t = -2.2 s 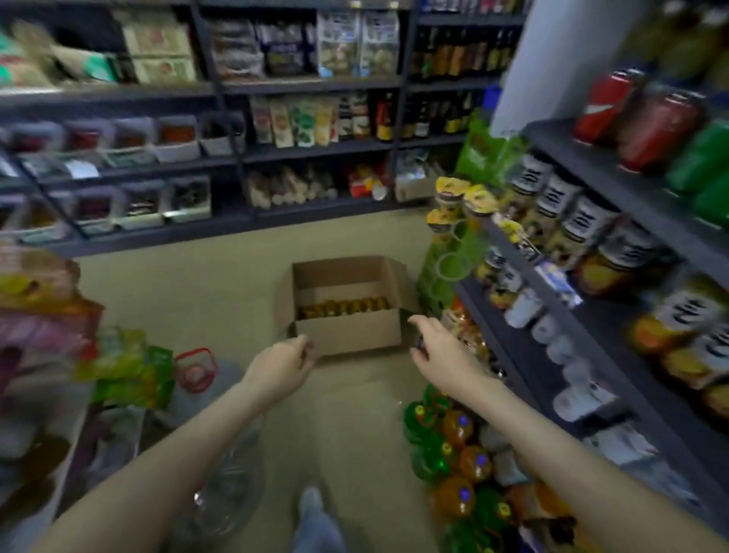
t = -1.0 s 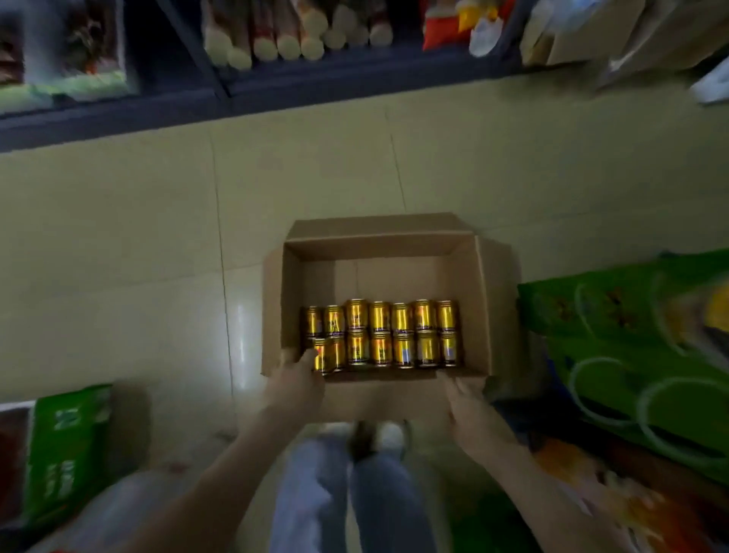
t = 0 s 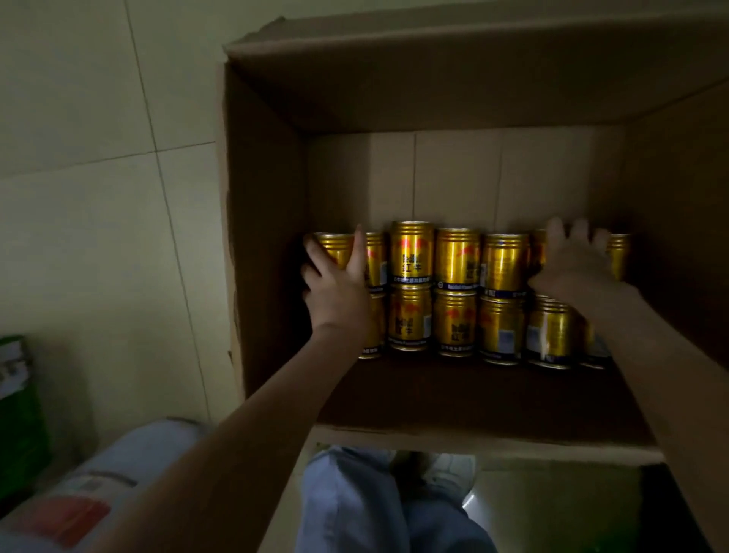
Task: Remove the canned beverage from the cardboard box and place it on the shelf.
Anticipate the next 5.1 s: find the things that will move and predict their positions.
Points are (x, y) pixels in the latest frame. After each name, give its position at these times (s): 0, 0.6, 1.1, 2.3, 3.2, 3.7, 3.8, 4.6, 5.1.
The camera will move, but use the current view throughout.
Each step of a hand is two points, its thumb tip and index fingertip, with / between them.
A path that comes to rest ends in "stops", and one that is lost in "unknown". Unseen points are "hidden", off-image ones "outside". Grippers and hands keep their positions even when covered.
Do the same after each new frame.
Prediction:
gold Red Bull can: (334, 255) (332, 260) (450, 319) hidden hidden hidden hidden hidden hidden
gold Red Bull can: (547, 255) (558, 258) (696, 280) hidden hidden hidden hidden hidden hidden
left hand: (353, 284)/(354, 223) (373, 298)/(349, 232) (472, 388)/(492, 253) unknown
right hand: (536, 286)/(550, 235) (537, 272)/(585, 207) (658, 315)/outside unknown

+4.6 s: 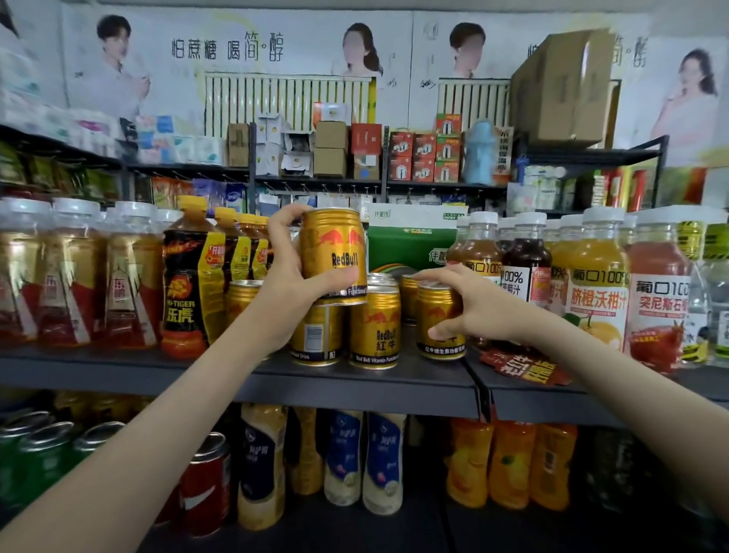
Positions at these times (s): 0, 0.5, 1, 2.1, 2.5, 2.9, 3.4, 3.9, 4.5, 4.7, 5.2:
gold Red Bull can: (334, 254) (327, 258) (338, 261) (426, 320) (424, 319) (415, 319) stops
gold Red Bull can: (441, 320) (412, 306) (396, 292) (396, 292) (396, 292) hidden hidden hidden hidden hidden hidden
left hand: (361, 276)/(317, 208) (348, 277)/(307, 211) (369, 283)/(326, 212) (398, 334)/(393, 275) (387, 342)/(372, 288) (358, 372)/(362, 327) outside unknown
right hand: (425, 330)/(410, 271) (404, 320)/(394, 276) (406, 261)/(412, 226) (407, 328)/(422, 286) (419, 347)/(421, 278) (407, 377)/(400, 348) outside unknown

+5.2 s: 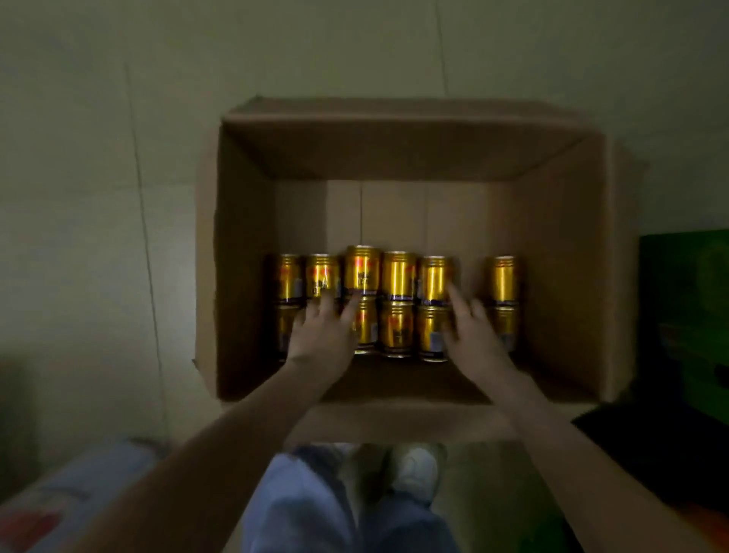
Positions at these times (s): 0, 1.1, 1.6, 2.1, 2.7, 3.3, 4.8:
gold Red Bull can: (363, 269) (606, 139) hidden hidden hidden hidden hidden
gold Red Bull can: (434, 279) (709, 252) hidden hidden hidden hidden hidden
left hand: (354, 327)/(357, 282) (640, 273)/(608, 48) unknown
right hand: (446, 322)/(452, 276) (655, 287)/outside unknown

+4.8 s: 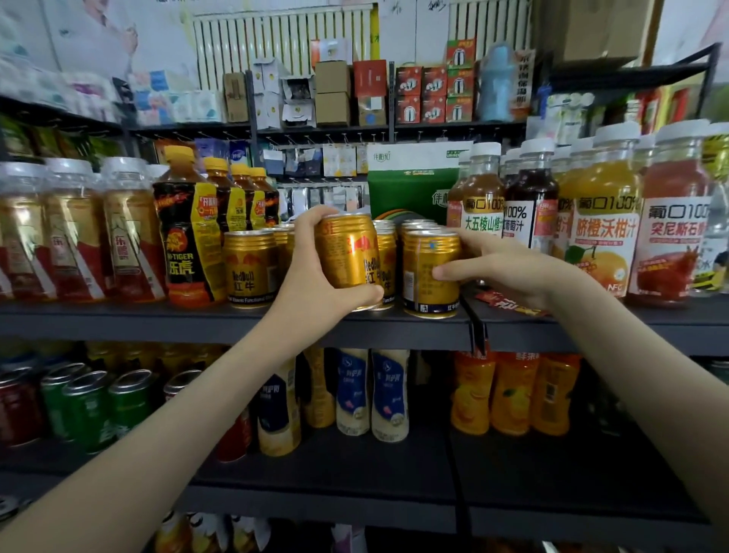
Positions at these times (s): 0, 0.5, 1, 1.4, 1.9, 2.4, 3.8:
gold Red Bull can: (349, 253) (341, 236) (325, 222) (257, 174) (304, 184) (291, 200) (251, 197)
left hand: (382, 288)/(339, 207) (377, 270)/(332, 188) (359, 263)/(314, 164) (287, 218)/(229, 111) (253, 268)/(256, 231) (245, 266)/(245, 236) (268, 287)/(259, 239)
right hand: (432, 279)/(419, 244) (407, 264)/(451, 238) (319, 200)/(346, 150) (230, 169)/(253, 149) (280, 173)/(307, 159) (268, 192)/(294, 179) (266, 213)/(282, 197)

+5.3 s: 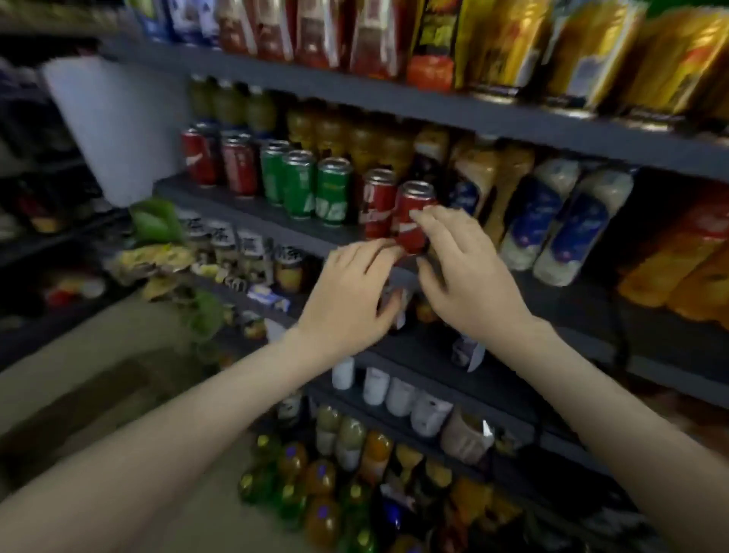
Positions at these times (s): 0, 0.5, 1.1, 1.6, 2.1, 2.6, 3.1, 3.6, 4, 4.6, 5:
gold Red Bull can: hidden hidden (78, 457) (78, 457) (84, 459) (86, 429) outside (17, 243) (224, 263) (476, 159) outside
gold Red Bull can: hidden (133, 425) (133, 425) (133, 425) (132, 425) (122, 407) (42, 316) (68, 253) (268, 293) (546, 225) outside
left hand: (398, 287)/(398, 253) (140, 448)/(133, 422) (7, 435)/outside (55, 442)/(54, 431) (102, 463)/(90, 451) (101, 427)/(77, 430) outside/(7, 316) (28, 253)/(44, 229) (238, 288)/(258, 231) (510, 204)/(537, 90) outside
right hand: (425, 259)/(417, 216) (193, 403)/(183, 378) (132, 390)/(128, 374) (139, 389)/(134, 382) (125, 431)/(127, 417) (112, 413)/(119, 396) (26, 312)/(43, 300) (41, 249)/(80, 224) (232, 287)/(293, 249) (517, 219)/(622, 144) outside

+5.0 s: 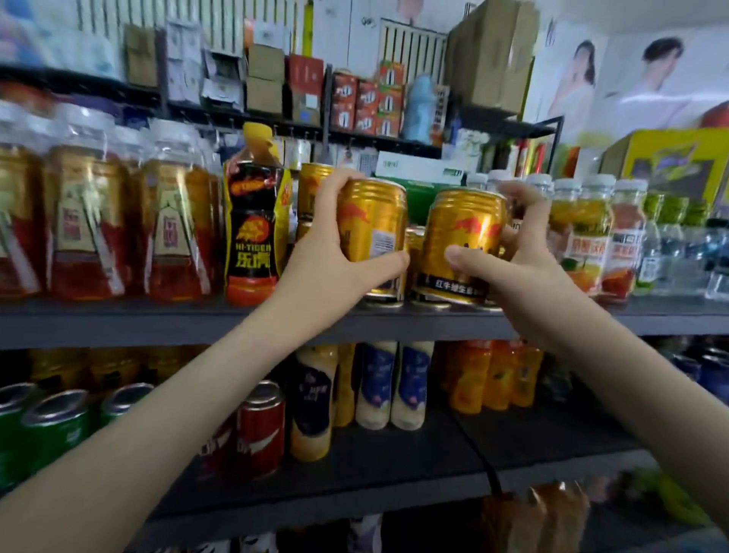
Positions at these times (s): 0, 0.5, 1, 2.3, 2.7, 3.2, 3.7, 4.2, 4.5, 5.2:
gold Red Bull can: (371, 237) (330, 143) (310, 135) (432, 179) (428, 182) (414, 204) stops
gold Red Bull can: (461, 246) (393, 173) (366, 199) hidden (370, 202) stops
left hand: (409, 255)/(371, 172) (371, 162)/(319, 78) (353, 154)/(298, 63) (449, 216)/(424, 124) (424, 250)/(392, 212) (413, 252)/(411, 221) (412, 255)/(411, 224) (415, 272)/(389, 243) (414, 271)/(386, 243) (359, 474)/(347, 427)
right hand: (436, 252)/(489, 183) (376, 182)/(382, 161) (355, 207)/(359, 194) (440, 177)/(410, 163) (423, 178)/(419, 168) (406, 204)/(406, 194) (401, 211)/(408, 200) (426, 235)/(420, 220) (428, 274)/(419, 234) (377, 463)/(365, 405)

